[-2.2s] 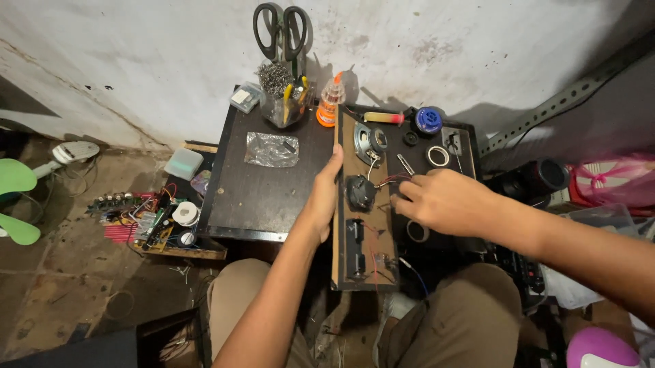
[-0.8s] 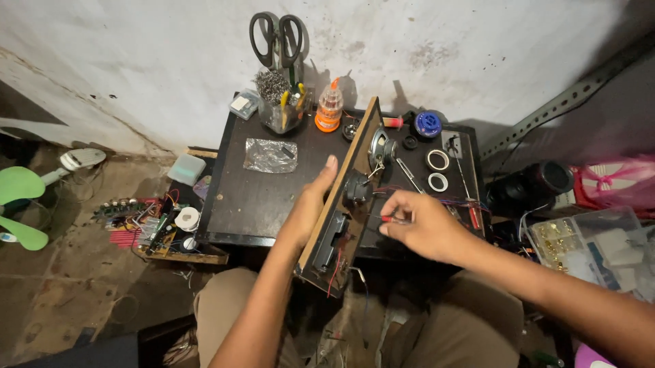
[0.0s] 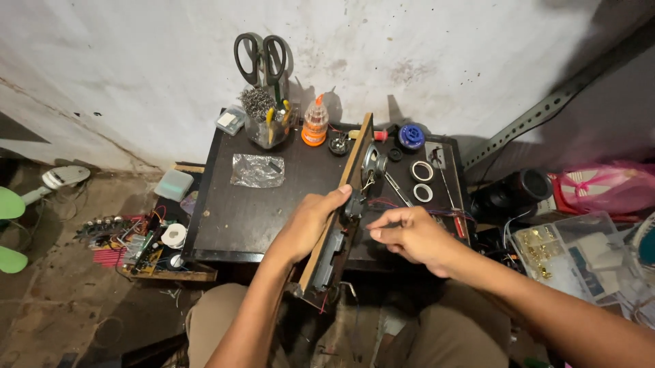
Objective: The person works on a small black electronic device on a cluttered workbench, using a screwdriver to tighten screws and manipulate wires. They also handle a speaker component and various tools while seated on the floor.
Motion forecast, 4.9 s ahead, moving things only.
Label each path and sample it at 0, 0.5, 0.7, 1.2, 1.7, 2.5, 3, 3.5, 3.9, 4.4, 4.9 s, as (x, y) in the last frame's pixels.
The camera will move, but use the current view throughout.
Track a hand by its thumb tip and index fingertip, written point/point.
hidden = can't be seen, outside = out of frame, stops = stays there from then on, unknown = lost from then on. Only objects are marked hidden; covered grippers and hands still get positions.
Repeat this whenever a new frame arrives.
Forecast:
wooden panel with speaker and wires: (341, 208) (339, 214) (343, 214) (350, 213) (349, 215) (349, 215) (347, 214) (345, 212) (351, 213) (347, 215) (359, 212)
left hand: (349, 189)/(351, 211) (344, 191)/(351, 211) (352, 192)/(351, 206) (360, 195)/(334, 235) (359, 195)/(330, 234) (361, 192)/(325, 230) (358, 192)/(325, 225) (354, 190)/(326, 229) (360, 194)/(330, 232) (356, 191)/(329, 231) (348, 210)/(350, 227)
right hand: (372, 235)/(368, 232) (381, 243)/(374, 231) (375, 234)/(372, 248) (383, 239)/(384, 239) (373, 233)/(375, 246) (386, 242)/(379, 231) (377, 236)/(376, 236) (377, 242)/(383, 244) (380, 240)/(378, 237) (377, 233)/(375, 248) (380, 238)/(383, 242)

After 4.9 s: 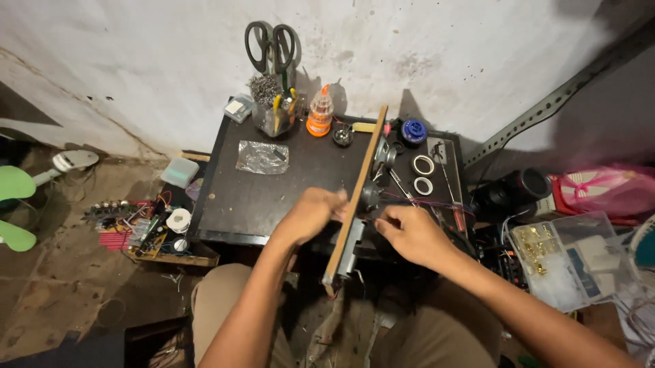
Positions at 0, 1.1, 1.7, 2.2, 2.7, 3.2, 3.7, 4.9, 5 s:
wooden panel with speaker and wires: (359, 198) (365, 201) (362, 199) (360, 198) (339, 198) (344, 198) stops
left hand: (348, 194)/(350, 212) (347, 215)/(351, 219) (344, 209)/(344, 219) (330, 175)/(316, 169) (341, 181)/(349, 189) (354, 177)/(362, 176) (347, 184)/(356, 185) (350, 187)/(360, 194) (349, 185)/(360, 193)
right hand: (379, 224)/(382, 228) (382, 232)/(381, 228) (380, 230)/(381, 231) (381, 228)/(382, 228) (384, 222)/(374, 210) (373, 217)/(373, 231) (386, 224)/(376, 215) (380, 210)/(381, 217) (378, 213)/(381, 219)

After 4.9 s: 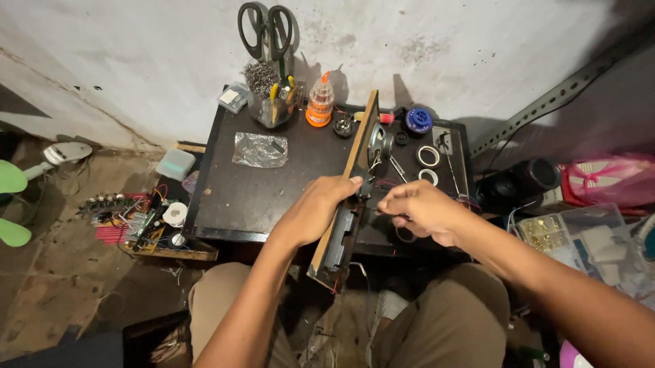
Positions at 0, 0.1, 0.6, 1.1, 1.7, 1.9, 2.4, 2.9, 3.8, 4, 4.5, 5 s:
wooden panel with speaker and wires: (349, 191) (348, 192) (356, 193) (350, 193) (366, 197) (366, 193) (363, 191) (358, 188) (363, 191) stops
dark-handled screwdriver: (395, 215) (394, 215) (376, 215) (389, 215) (398, 219) (391, 215) (377, 212) (376, 207) (372, 210) (370, 214) (371, 214) (399, 235)
left hand: (353, 183)/(363, 189) (351, 181)/(362, 189) (360, 185)/(369, 191) (356, 171)/(361, 184) (373, 189)/(371, 172) (372, 186)/(365, 170) (374, 189)/(397, 154) (365, 188)/(389, 156) (374, 191)/(398, 161) (374, 190)/(398, 160) (373, 189)/(397, 157) (378, 191)/(400, 157)
right hand: (383, 207)/(384, 214) (381, 209)/(385, 216) (375, 220)/(384, 220) (373, 216)/(366, 218) (396, 221)/(391, 219) (386, 221)/(389, 227) (379, 225)/(377, 224) (379, 220)/(374, 218) (375, 226)/(377, 234) (370, 227)/(371, 234) (376, 227)/(375, 229) (377, 222)/(371, 224)

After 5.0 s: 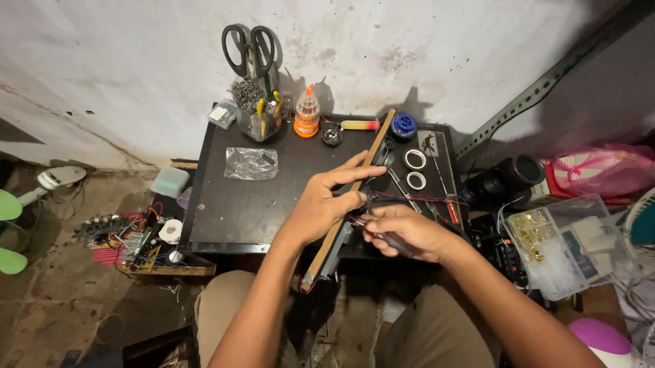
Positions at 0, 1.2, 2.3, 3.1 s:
wooden panel with speaker and wires: (351, 200) (325, 200) (349, 200) (340, 195)
dark-handled screwdriver: (389, 238) (371, 223) (368, 224) hidden
left hand: (362, 197)/(382, 164) (321, 185)/(325, 196) (356, 175)/(353, 160) (360, 160)/(357, 148)
right hand: (367, 227)/(361, 229) (355, 217)/(354, 228) (373, 231)/(381, 234) (347, 223)/(350, 241)

